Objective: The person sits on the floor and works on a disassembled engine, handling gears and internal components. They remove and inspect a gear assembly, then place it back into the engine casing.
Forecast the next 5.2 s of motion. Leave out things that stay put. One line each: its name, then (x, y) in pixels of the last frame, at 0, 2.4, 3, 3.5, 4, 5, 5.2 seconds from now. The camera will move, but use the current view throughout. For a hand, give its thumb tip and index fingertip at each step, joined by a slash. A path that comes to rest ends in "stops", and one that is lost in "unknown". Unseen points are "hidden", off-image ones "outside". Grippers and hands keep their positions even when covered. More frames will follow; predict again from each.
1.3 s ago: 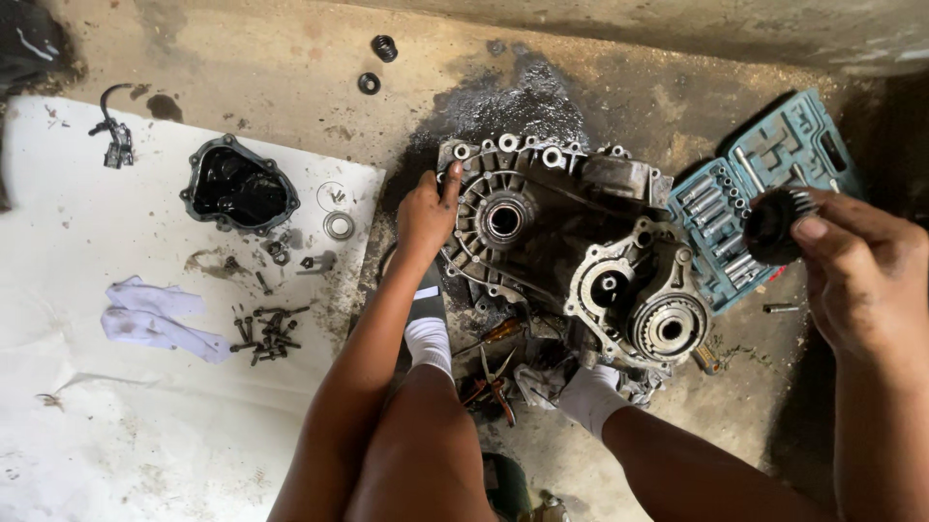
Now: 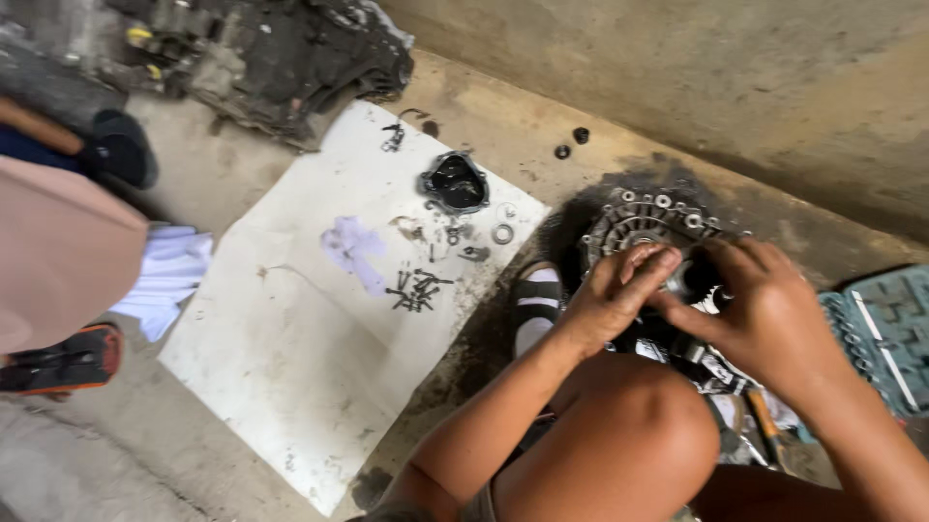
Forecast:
small black gear: (694, 276) (404, 214) stops
round silver gear assembly: (763, 335) (763, 335) (763, 335) (770, 337) (724, 310) (746, 322) (745, 325)
left hand: (662, 262)/(673, 266) (470, 191)/(473, 199) (588, 255)/(568, 233) (744, 337)/(754, 282) (750, 301)/(710, 281) (750, 294)/(714, 291) (747, 297)/(714, 290)
right hand: (667, 305)/(704, 249) (751, 394)/(762, 417) outside (829, 351)/(832, 337) (820, 335)/(813, 324) (737, 311)/(751, 322) (734, 317)/(747, 327)

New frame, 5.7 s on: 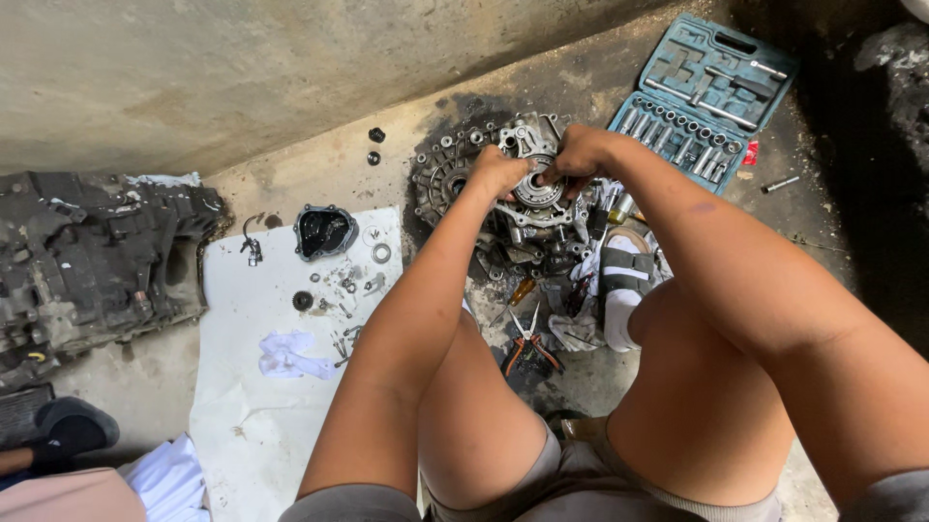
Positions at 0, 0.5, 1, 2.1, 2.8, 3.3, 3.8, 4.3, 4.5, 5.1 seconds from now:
left hand: (541, 159)/(522, 176) (516, 163)/(508, 164) (477, 178)/(484, 161) (453, 190)/(437, 174) (461, 194)/(441, 194) (462, 196)/(442, 196) (469, 192)/(450, 191) (477, 194)/(455, 189) (478, 194)/(456, 187) (492, 193)/(476, 185)
right hand: (539, 183)/(554, 181) (590, 153)/(606, 158) (623, 134)/(623, 141) (645, 123)/(652, 127) (646, 127)/(649, 132) (642, 129)/(647, 135) (650, 127)/(651, 134) (645, 129)/(649, 136) (647, 130)/(651, 137) (633, 141)/(633, 138)

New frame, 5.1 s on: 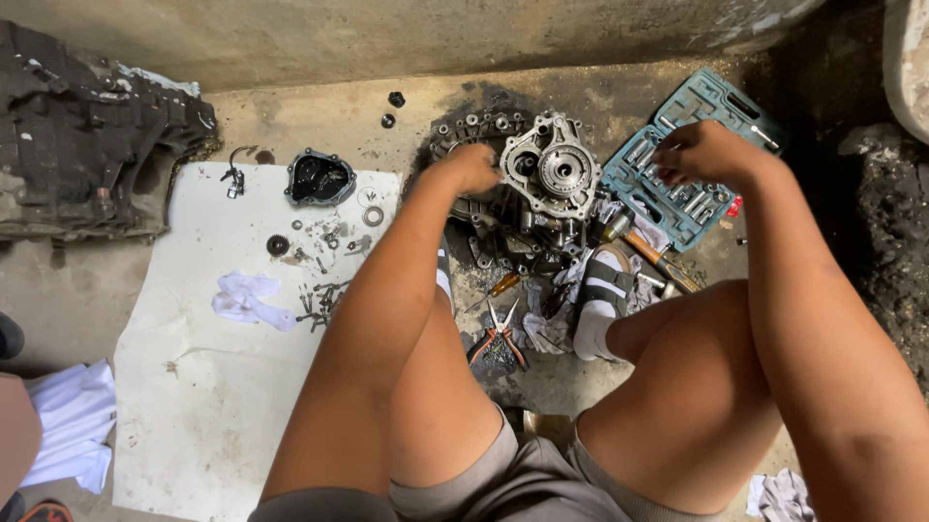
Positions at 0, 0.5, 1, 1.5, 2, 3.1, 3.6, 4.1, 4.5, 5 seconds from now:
silver metal engine casing: (515, 181) (515, 181) (519, 207) (519, 209) (518, 207) (514, 201) (514, 194) (515, 200) (514, 205) (514, 226)
round silver gear assembly: (565, 170) (565, 170) (579, 229) (577, 234) (579, 229) (577, 222) (574, 215) (573, 222) (573, 231) (576, 259)
left hand: (509, 176)/(493, 166) (467, 169)/(464, 172) (431, 156)/(433, 177) (444, 166)/(428, 185) (441, 167)/(434, 196) (437, 172)/(431, 205) (441, 152)/(435, 180) (440, 158)/(433, 184) (437, 171)/(430, 195) (430, 189)/(423, 204)
right hand: (654, 158)/(652, 157) (580, 152)/(589, 146) (606, 188)/(600, 211) (595, 196)/(590, 212) (594, 181)/(585, 204) (589, 170)/(586, 196) (590, 173)/(584, 199) (589, 178)/(583, 204) (590, 179)/(588, 208) (591, 189)/(588, 219)

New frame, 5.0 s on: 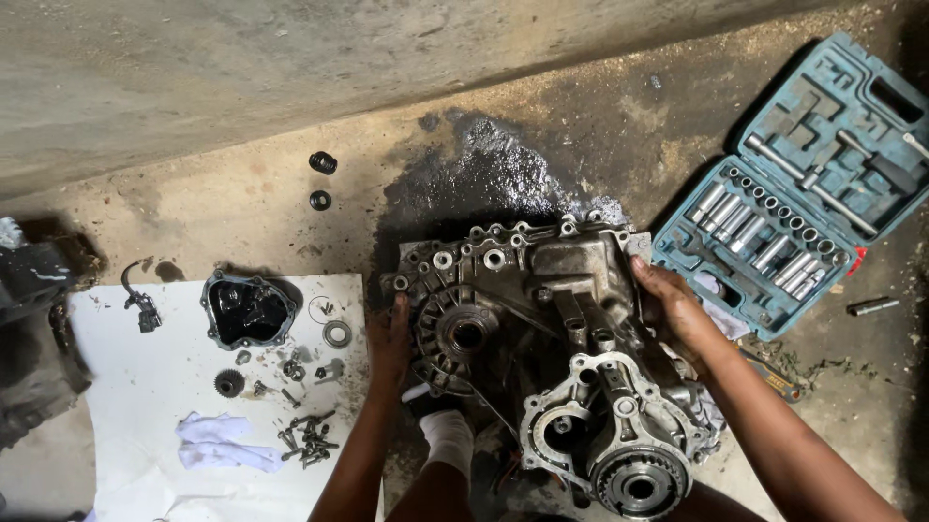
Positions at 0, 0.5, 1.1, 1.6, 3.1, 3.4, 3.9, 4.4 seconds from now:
round silver gear assembly: (640, 484) (649, 472) (649, 477) (652, 499) (667, 511) (652, 510) stops
left hand: (404, 298)/(400, 309) (404, 302)/(402, 338) (407, 301)/(409, 332) (402, 296)/(413, 316) (414, 284)/(409, 285) (411, 271)/(415, 273) (401, 292)/(402, 330) (400, 291)/(395, 332)
right hand: (637, 266)/(632, 293) (663, 237)/(635, 234) (641, 217)/(617, 226) (620, 230)/(613, 237) (620, 231)/(621, 243) (621, 228)/(618, 239) (606, 233)/(607, 237) (607, 230)/(611, 235)

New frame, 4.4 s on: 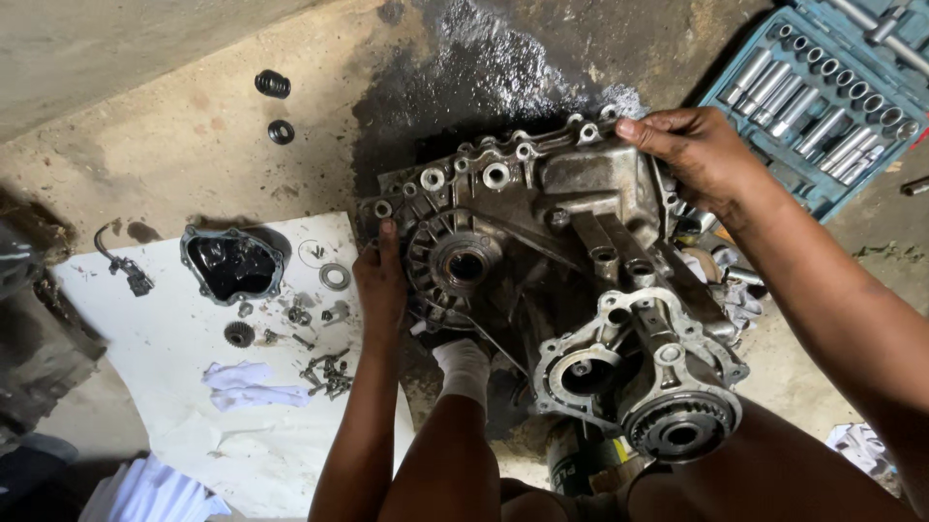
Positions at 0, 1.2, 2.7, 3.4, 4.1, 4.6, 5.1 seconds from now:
silver metal engine casing: (537, 264) (523, 250) (529, 227) (528, 253) (525, 246) (526, 241) (525, 233)
round silver gear assembly: (681, 428) (653, 416) (630, 298) (625, 256) (608, 262) (619, 255) (619, 278)
left hand: (390, 228)/(393, 272) (384, 208)/(381, 255) (395, 199)/(404, 222) (406, 284)/(360, 259) (399, 213)/(405, 247) (389, 211)/(403, 257) (376, 196)/(392, 238)
right hand: (624, 129)/(627, 134) (630, 125)/(626, 135) (655, 202)/(668, 192) (700, 226)/(697, 228) (678, 227)/(656, 218) (684, 209)/(665, 216) (670, 220)/(656, 230)

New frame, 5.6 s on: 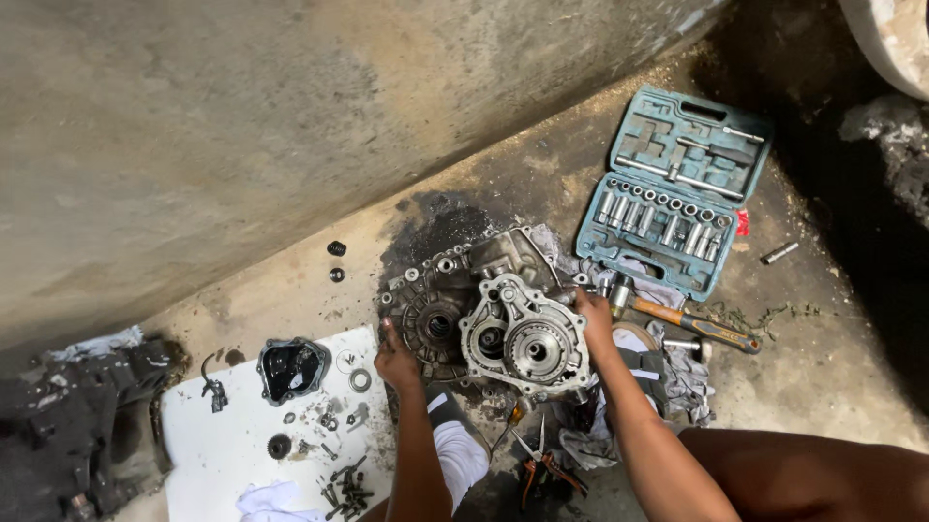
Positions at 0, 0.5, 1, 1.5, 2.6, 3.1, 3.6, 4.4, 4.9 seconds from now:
round silver gear assembly: (537, 351) (518, 363) (517, 370) (530, 366) (546, 362) (550, 341) (535, 340) (542, 316) (536, 311)
left hand: (388, 317)/(406, 353) (383, 319)/(402, 348) (382, 321)/(402, 354) (385, 320)/(403, 353) (385, 320)/(405, 352) (386, 310)/(406, 345) (393, 315)/(390, 326) (518, 315)/(518, 318) (511, 311)/(509, 314)
right hand: (572, 278)/(569, 305) (568, 288)/(562, 309) (568, 291)/(564, 314) (574, 291)/(569, 314) (576, 281)/(575, 302) (605, 242)/(609, 251) (536, 382)/(541, 313) (564, 306)/(565, 306) (557, 305)/(560, 305)

